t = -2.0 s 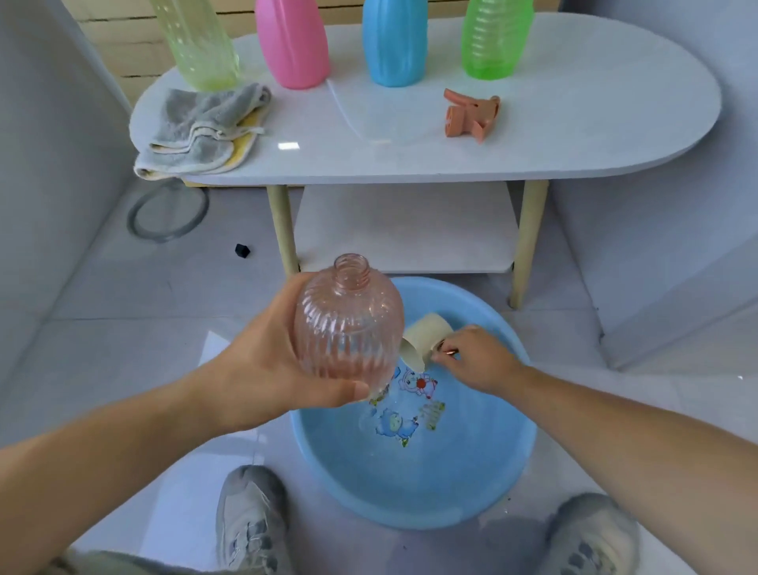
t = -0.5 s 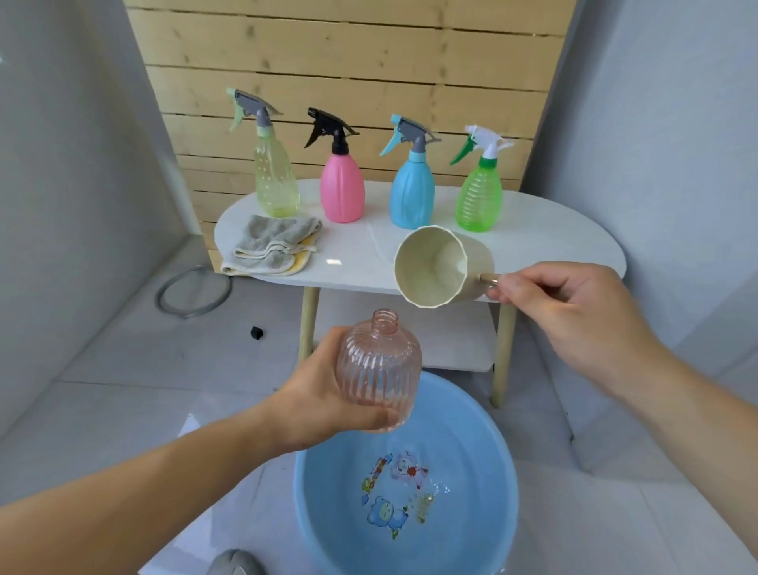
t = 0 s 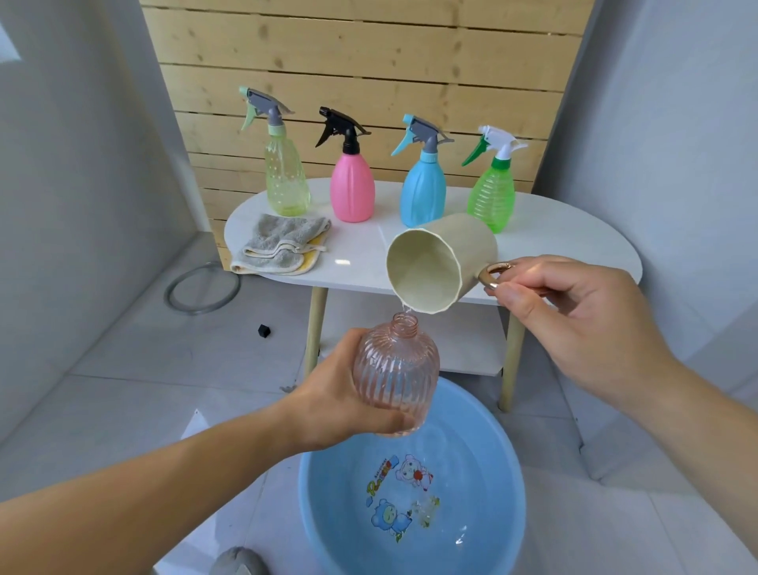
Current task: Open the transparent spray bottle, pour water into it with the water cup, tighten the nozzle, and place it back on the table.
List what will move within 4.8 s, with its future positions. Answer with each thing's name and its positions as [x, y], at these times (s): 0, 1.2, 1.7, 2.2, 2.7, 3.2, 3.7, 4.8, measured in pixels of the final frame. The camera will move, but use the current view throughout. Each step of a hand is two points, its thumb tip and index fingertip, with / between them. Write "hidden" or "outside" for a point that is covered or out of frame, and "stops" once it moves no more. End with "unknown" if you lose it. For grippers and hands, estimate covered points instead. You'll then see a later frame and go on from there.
transparent pink ribbed bottle: [396, 376] [408, 377] [412, 374] [423, 359] [450, 357] [448, 358] [444, 350] [407, 333]
salmon-orange spray nozzle: [477, 257] [477, 257] [477, 257] [477, 257] [477, 257] [477, 257] [477, 257] [495, 179]
cream cup with ring handle: [441, 263] [468, 251] [475, 259] [554, 235] [576, 238] [576, 241] [573, 225] [573, 225]
left hand: [411, 429]/[389, 342] [422, 430]/[401, 343] [428, 426]/[407, 344] [439, 412]/[418, 332] [459, 403]/[446, 330] [457, 403]/[448, 330] [456, 396]/[440, 323] [422, 377]/[399, 309]
right hand: [499, 293]/[490, 296] [514, 297]/[519, 307] [509, 280]/[501, 299] [601, 236]/[591, 260] [610, 238]/[608, 253] [609, 235]/[601, 246] [544, 183]/[539, 193] [472, 203]/[485, 187]

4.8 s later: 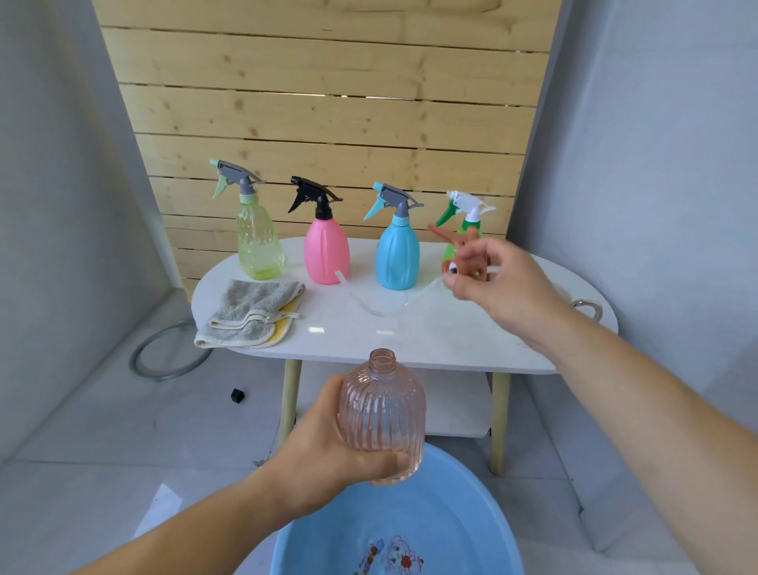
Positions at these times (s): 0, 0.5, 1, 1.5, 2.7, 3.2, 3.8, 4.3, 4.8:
transparent pink ribbed bottle: [383, 417] [380, 424] [393, 431] [398, 437] [407, 428] [406, 433] [409, 431] [407, 433] [411, 444]
salmon-orange spray nozzle: [464, 251] [526, 197] [494, 185] [424, 216] [400, 330] [407, 339] [407, 333] [403, 331] [409, 338]
left hand: [400, 472]/[374, 387] [400, 482]/[373, 396] [414, 488]/[385, 397] [415, 491]/[392, 402] [423, 480]/[402, 390] [423, 486]/[402, 394] [422, 476]/[403, 395] [423, 479]/[404, 397] [430, 487]/[408, 410]
right hand: [443, 275]/[455, 259] [507, 256]/[511, 214] [492, 259]/[485, 216] [426, 293]/[413, 245] [411, 366]/[394, 343] [401, 377]/[409, 363] [399, 368]/[400, 343] [406, 368]/[397, 343] [412, 382]/[421, 369]

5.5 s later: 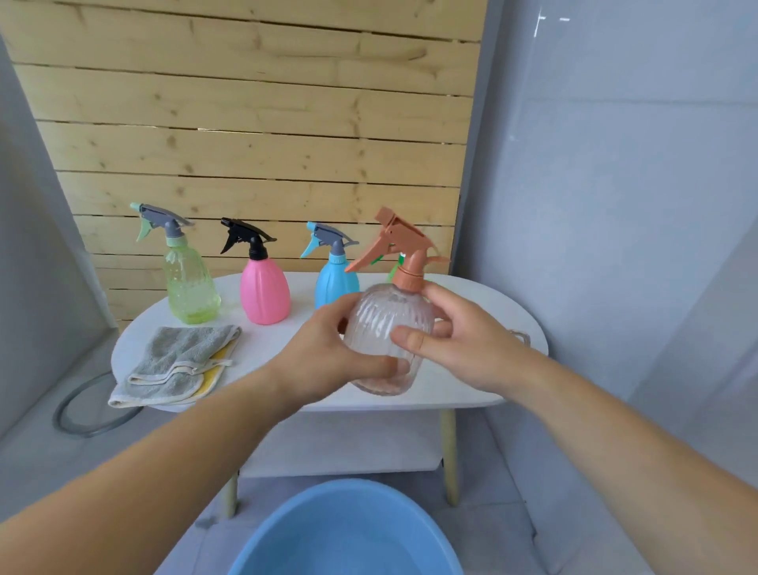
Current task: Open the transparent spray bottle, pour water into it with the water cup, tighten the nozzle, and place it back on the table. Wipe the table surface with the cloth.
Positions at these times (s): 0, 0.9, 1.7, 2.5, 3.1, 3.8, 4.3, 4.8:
transparent pink ribbed bottle: [388, 336] [475, 284] [474, 290] stops
salmon-orange spray nozzle: [403, 243] [478, 237] [476, 247] stops
grey and yellow cloth: [178, 365] [178, 365] [178, 365] [211, 346] [232, 360] [299, 347] [370, 361] [334, 366]
left hand: [405, 372]/[391, 306] [479, 292]/[473, 271] [465, 287]/[446, 284] [220, 350]/[210, 328] [226, 364]/[211, 339] [309, 346]/[303, 325] [367, 370]/[375, 340] [349, 373]/[347, 343]
right hand: [394, 329]/[389, 285] [478, 282]/[475, 259] [477, 286]/[480, 255] [341, 337]/[338, 335] [363, 392]/[370, 379] [375, 415]/[381, 394] [389, 402]/[377, 374] [491, 326]/[481, 311]

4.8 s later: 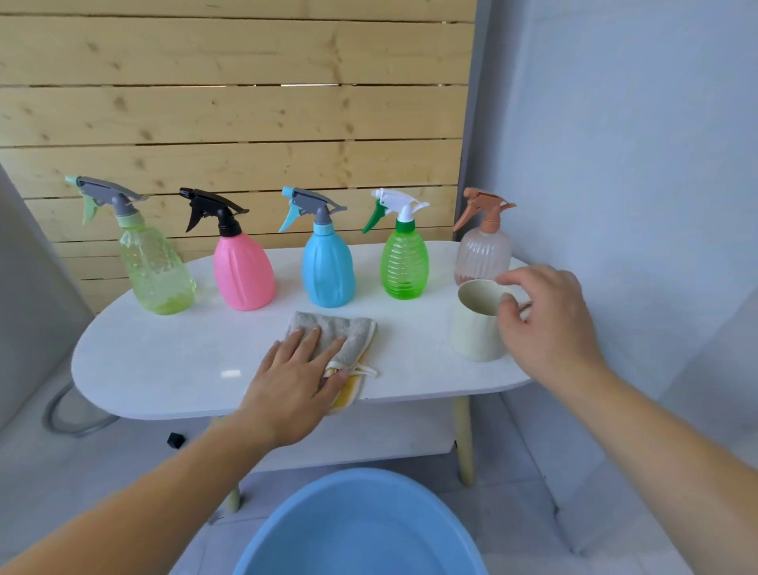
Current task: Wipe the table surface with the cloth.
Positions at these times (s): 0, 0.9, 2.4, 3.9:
cream cup with ring handle: [484, 320] [529, 278] [484, 324] [484, 324]
grey and yellow cloth: [332, 352] [435, 335] [363, 343] [147, 357]
left hand: [343, 367]/[341, 330] [456, 345]/[449, 312] [376, 350]/[353, 320] [172, 353]/[172, 333]
right hand: [512, 301]/[499, 283] [583, 283]/[569, 294] [548, 294]/[528, 274] [330, 379]/[326, 377]

